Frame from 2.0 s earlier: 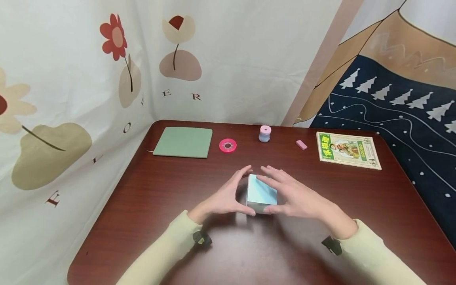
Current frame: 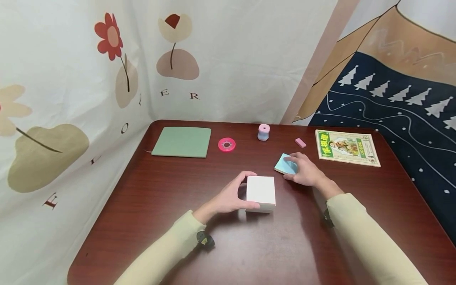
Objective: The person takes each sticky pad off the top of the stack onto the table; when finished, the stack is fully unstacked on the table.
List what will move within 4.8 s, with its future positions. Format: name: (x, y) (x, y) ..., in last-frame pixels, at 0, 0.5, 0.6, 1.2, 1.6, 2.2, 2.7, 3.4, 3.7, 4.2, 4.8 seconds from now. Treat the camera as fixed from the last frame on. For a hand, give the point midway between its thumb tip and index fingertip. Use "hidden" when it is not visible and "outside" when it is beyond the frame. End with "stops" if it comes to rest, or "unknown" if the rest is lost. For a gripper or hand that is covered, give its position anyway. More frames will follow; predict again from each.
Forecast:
pink sticky pad: (261, 190) (261, 190) (261, 190) (260, 190) (260, 189) (282, 175) (315, 173) stops
right hand: (279, 168) (276, 166) (274, 164) (251, 192) (248, 194) (270, 180) (306, 175) (304, 178) (298, 173) (249, 195) (248, 196)

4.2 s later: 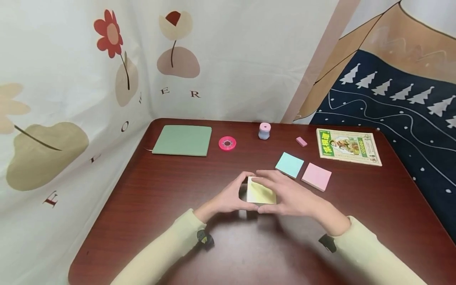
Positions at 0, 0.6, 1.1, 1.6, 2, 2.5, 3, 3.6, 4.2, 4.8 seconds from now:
yellow sticky pad: (261, 191) (261, 190) (292, 180) (346, 182) (345, 185) stops
light green sticky pad: hidden hidden (261, 191) (261, 191) (261, 191) (261, 191) (261, 191) (260, 191) (266, 188) (263, 154)
right hand: (250, 194) (248, 194) (280, 183) (335, 183) (334, 187) (332, 183) (274, 188) (247, 195) (254, 191) (254, 155)

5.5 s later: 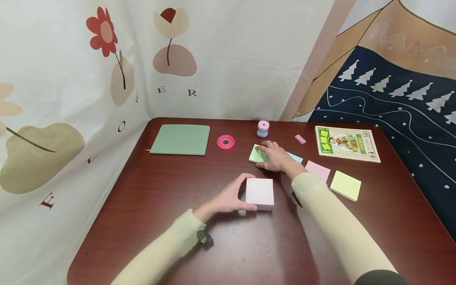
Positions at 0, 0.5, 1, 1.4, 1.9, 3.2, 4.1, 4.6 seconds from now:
pink sticky pad: (259, 192) (259, 192) (259, 191) (259, 190) (287, 182) (288, 190) stops
yellow sticky pad: hidden hidden hidden hidden (259, 193) (259, 193) (270, 190) (320, 201)
right hand: (250, 155) (249, 166) (247, 195) (248, 194) (275, 184) (261, 190) (258, 194) (308, 204)

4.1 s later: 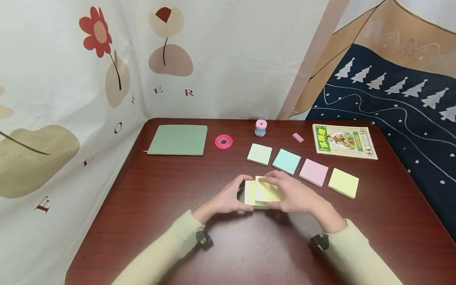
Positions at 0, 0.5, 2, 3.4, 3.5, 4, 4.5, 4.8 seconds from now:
yellow sticky pad: (269, 189) (318, 199) stops
yellow sticky pad: (252, 195) (252, 195) (258, 193) (346, 208) (347, 211) stops
right hand: (257, 194) (307, 202) (247, 199) (335, 212) (337, 216) (338, 215) (278, 207) (252, 201)

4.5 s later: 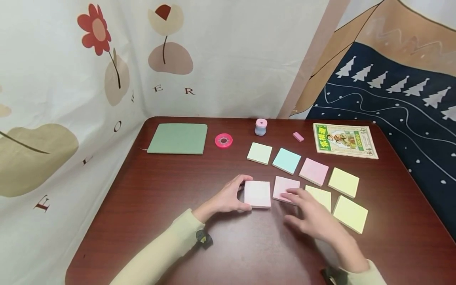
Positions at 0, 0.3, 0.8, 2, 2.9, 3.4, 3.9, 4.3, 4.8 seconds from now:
pink sticky pad: (257, 194) (257, 194) (261, 193) (379, 195) (381, 199) stops
light blue sticky pad: hidden hidden (253, 194) (253, 194) (253, 194) (256, 195) (271, 180) (250, 158) (233, 163)
right hand: (278, 206) (252, 200) (252, 197) (375, 197) (260, 205) (251, 200) (265, 186) (244, 165) (230, 168)

